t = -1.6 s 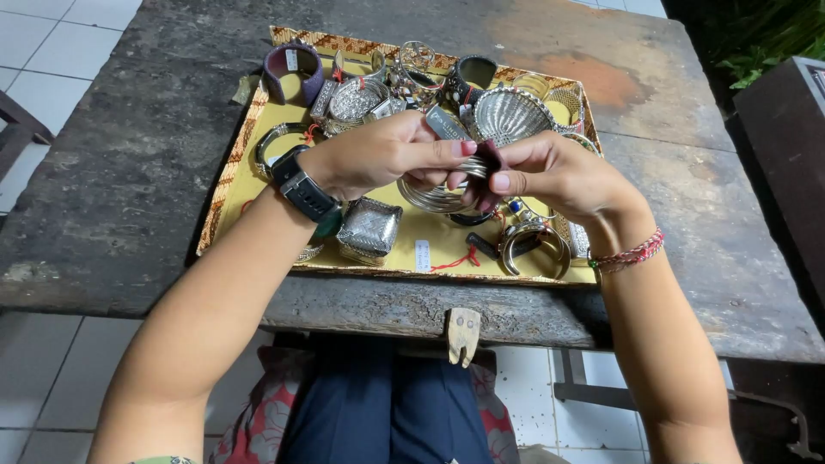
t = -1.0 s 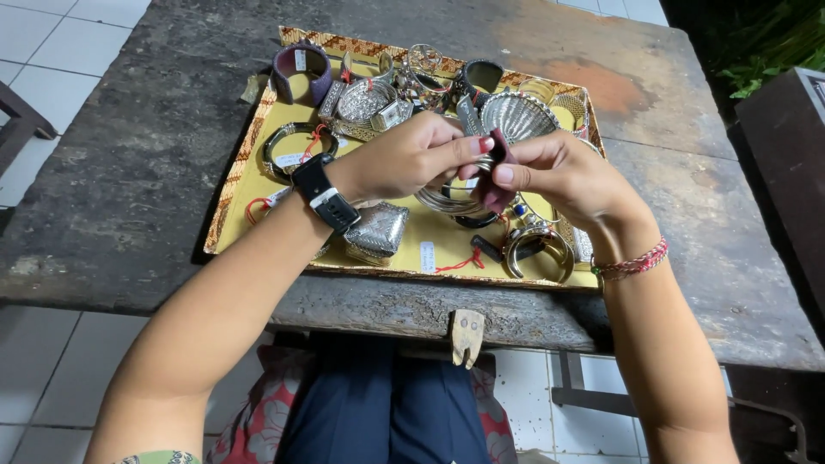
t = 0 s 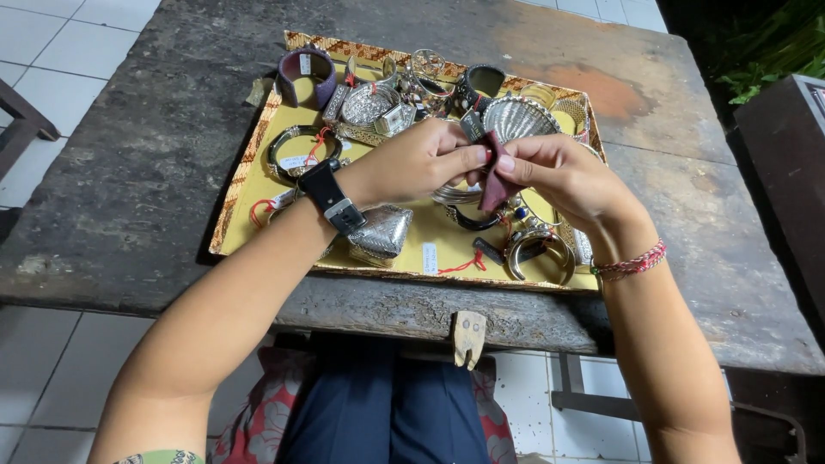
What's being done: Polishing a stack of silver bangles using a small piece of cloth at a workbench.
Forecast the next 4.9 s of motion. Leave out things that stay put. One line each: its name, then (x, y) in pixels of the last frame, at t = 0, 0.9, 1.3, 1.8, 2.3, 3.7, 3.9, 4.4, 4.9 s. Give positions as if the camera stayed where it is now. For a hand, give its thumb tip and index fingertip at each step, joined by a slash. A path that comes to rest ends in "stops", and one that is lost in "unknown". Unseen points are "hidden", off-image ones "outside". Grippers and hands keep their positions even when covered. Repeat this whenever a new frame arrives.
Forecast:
stack of silver bangles: (462, 184) (469, 189) (478, 186) (478, 188) (470, 187) (479, 194) (481, 188) (482, 178) (480, 191)
small maroon polishing cloth: (496, 174) (511, 178) (525, 183) (527, 183) (503, 169) (505, 165) (510, 156) (525, 155) (514, 172)
left hand: (483, 154)/(470, 190) (493, 148)/(479, 187) (491, 150)/(486, 188) (495, 149)/(502, 187) (492, 138)/(504, 156) (489, 139)/(503, 156) (491, 129)/(500, 158) (486, 118)/(490, 164) (499, 141)/(520, 152)
right hand: (495, 166)/(479, 183) (514, 162)/(505, 191) (528, 167)/(504, 192) (526, 171)/(500, 186) (491, 166)/(492, 181) (492, 169)/(489, 181) (508, 158)/(496, 181) (522, 166)/(502, 178) (513, 158)/(505, 182)

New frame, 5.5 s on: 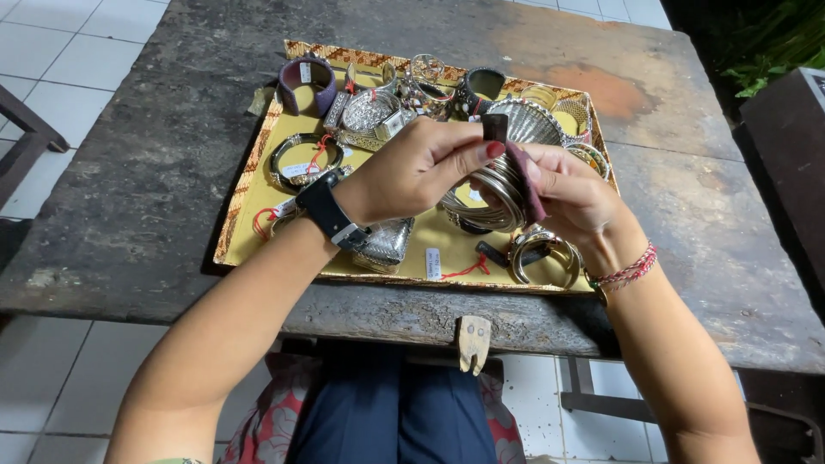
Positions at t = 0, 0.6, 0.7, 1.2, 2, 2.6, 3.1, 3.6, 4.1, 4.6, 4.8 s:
stack of silver bangles: (483, 193) (482, 187) (480, 180) (474, 189) (474, 162) (482, 176) (469, 187) (459, 196) (454, 173) (453, 189) (462, 198)
small maroon polishing cloth: (526, 182) (524, 170) (524, 161) (512, 163) (513, 133) (520, 150) (504, 198) (502, 190) (494, 173) (494, 169) (508, 174)
left hand: (498, 144)/(497, 178) (483, 134)/(492, 166) (480, 118)/(491, 157) (486, 128)/(503, 153) (462, 102)/(467, 151) (482, 114)/(478, 161) (480, 126)/(459, 163) (499, 149)/(446, 181) (466, 95)/(438, 144) (480, 118)/(489, 138) (498, 130)/(481, 177)
right hand: (523, 173)/(518, 199) (523, 165)/(520, 186) (521, 172)/(514, 184) (500, 158)/(500, 176) (505, 146)/(498, 152) (515, 152)/(508, 167) (503, 206)/(486, 199) (499, 180)/(500, 188) (494, 187)/(480, 184) (514, 158)/(487, 186) (500, 160)/(485, 156)

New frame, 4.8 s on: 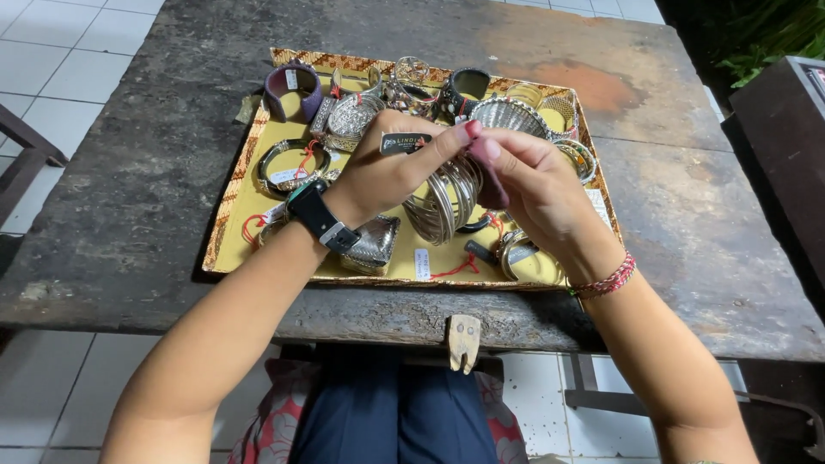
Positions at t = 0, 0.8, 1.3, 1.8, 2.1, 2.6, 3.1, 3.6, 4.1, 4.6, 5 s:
stack of silver bangles: (442, 197) (432, 194) (425, 164) (421, 188) (423, 198) (421, 162) (426, 171) (437, 179) (448, 166) (442, 168) (439, 189)
small maroon polishing cloth: (487, 171) (461, 166) (455, 167) (455, 176) (465, 165) (454, 150) (462, 159) (469, 154) (482, 140) (481, 151) (477, 162)
left hand: (472, 129)/(461, 175) (460, 118)/(425, 179) (416, 84)/(420, 131) (456, 117)/(434, 162) (464, 119)/(417, 184) (421, 69)/(423, 131) (430, 81)/(420, 149) (459, 115)/(438, 166) (451, 86)/(463, 143) (451, 85)/(453, 128) (473, 130)/(419, 186)
right hand: (478, 158)/(465, 155) (463, 166)/(462, 182) (460, 176)/(441, 171) (463, 180)/(461, 179) (465, 173)/(460, 180) (462, 162)/(453, 177) (462, 156)/(450, 177) (468, 152)/(466, 175) (482, 149)/(466, 172) (485, 170)/(461, 178) (484, 175)/(466, 175)

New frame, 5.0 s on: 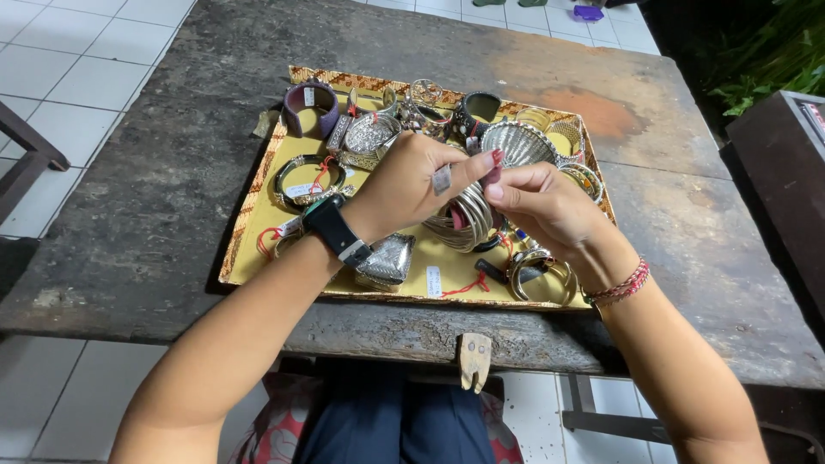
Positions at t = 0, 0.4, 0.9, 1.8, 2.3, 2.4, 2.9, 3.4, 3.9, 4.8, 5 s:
stack of silver bangles: (460, 210) (464, 190) (456, 211) (459, 191) (455, 218) (461, 214) (459, 195) (464, 217) (463, 196) (460, 204) (455, 202)
small maroon polishing cloth: (490, 183) (499, 180) (495, 201) (494, 196) (486, 199) (489, 196) (497, 198) (489, 200) (498, 201) (490, 183) (487, 185)
left hand: (496, 155)/(440, 206) (466, 115)/(464, 169) (485, 139)/(466, 183) (464, 118)/(445, 171) (498, 162)/(458, 220) (498, 151)/(442, 207) (456, 126)/(460, 176) (502, 156)/(434, 211) (463, 110)/(454, 178) (482, 130)/(433, 190) (479, 128)/(434, 186)
right hand: (496, 196)/(479, 195) (493, 202)/(472, 208) (497, 214)/(482, 231) (486, 214)/(465, 214) (491, 212)/(475, 212) (494, 209)/(482, 207) (491, 221)/(470, 227) (491, 214)/(479, 212) (493, 226)/(471, 226) (495, 185)/(478, 190) (485, 189)/(470, 198)

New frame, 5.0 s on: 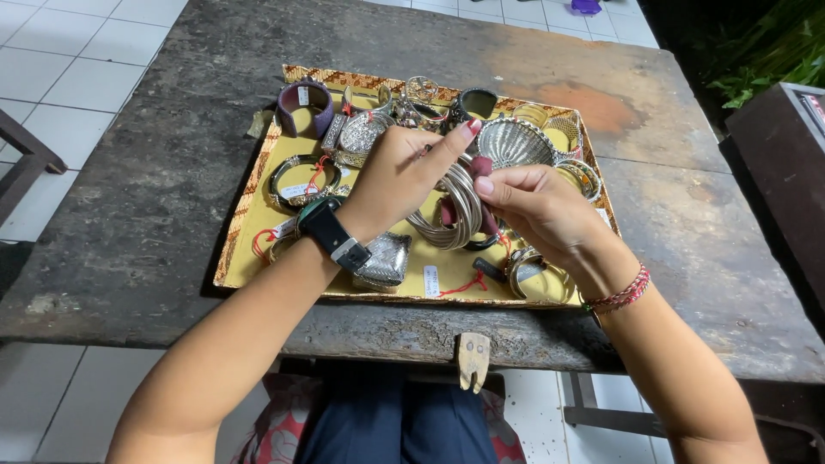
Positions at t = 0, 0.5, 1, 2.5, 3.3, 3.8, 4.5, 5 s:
stack of silver bangles: (447, 204) (444, 181) (442, 172) (480, 157) (457, 153) (451, 156) (446, 158) (445, 167)
small maroon polishing cloth: (481, 184) (473, 190) (466, 194) (477, 169) (479, 174) (489, 169) (475, 179) (472, 187)
left hand: (470, 128)/(425, 187) (442, 101)/(430, 150) (415, 101)/(413, 148) (475, 134)/(493, 153) (470, 142)/(483, 138) (477, 151)/(476, 145) (464, 135)/(473, 142) (475, 139)/(486, 155)
right hand: (479, 189)/(463, 199) (470, 204)/(451, 203) (467, 205)/(448, 198) (476, 184)/(473, 181) (461, 201)/(468, 201) (474, 177)/(472, 179) (487, 159)/(459, 195) (460, 191)/(465, 197)

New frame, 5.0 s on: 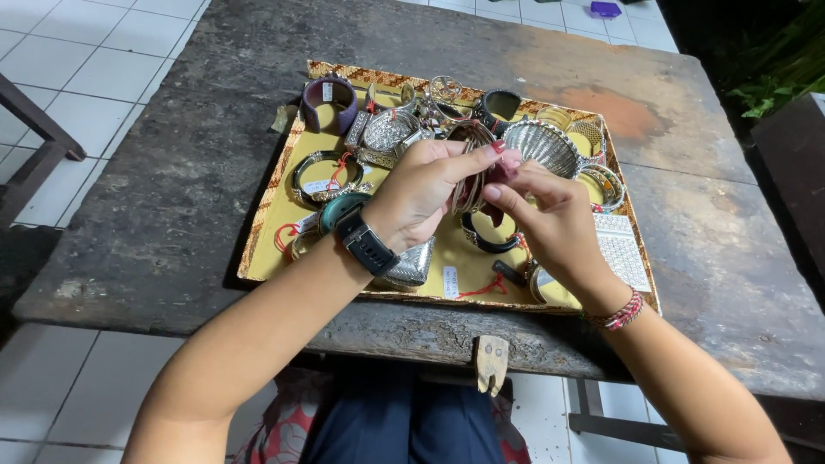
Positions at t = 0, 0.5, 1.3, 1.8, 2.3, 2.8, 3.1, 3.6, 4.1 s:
stack of silver bangles: (470, 168) (477, 167) (525, 144) (550, 137) (485, 167) (487, 163) (484, 158) (484, 168) (485, 183)
small maroon polishing cloth: (496, 188) (497, 185) (551, 161) (573, 153) (512, 182) (510, 192) (508, 187) (488, 199) (501, 193)
left hand: (504, 140)/(512, 157) (500, 135)/(516, 152) (471, 152)/(468, 163) (515, 187)/(506, 210) (496, 143)/(508, 158) (516, 149)/(512, 163) (513, 132)/(514, 162) (505, 130)/(514, 163) (511, 145)/(513, 169)
right hand: (484, 192)/(489, 198) (477, 194)/(477, 195) (543, 153)/(538, 169) (567, 148)/(554, 154) (489, 204)/(490, 194) (495, 184)/(498, 192) (486, 192)/(488, 190) (483, 194)/(488, 194) (480, 197)/(484, 193)

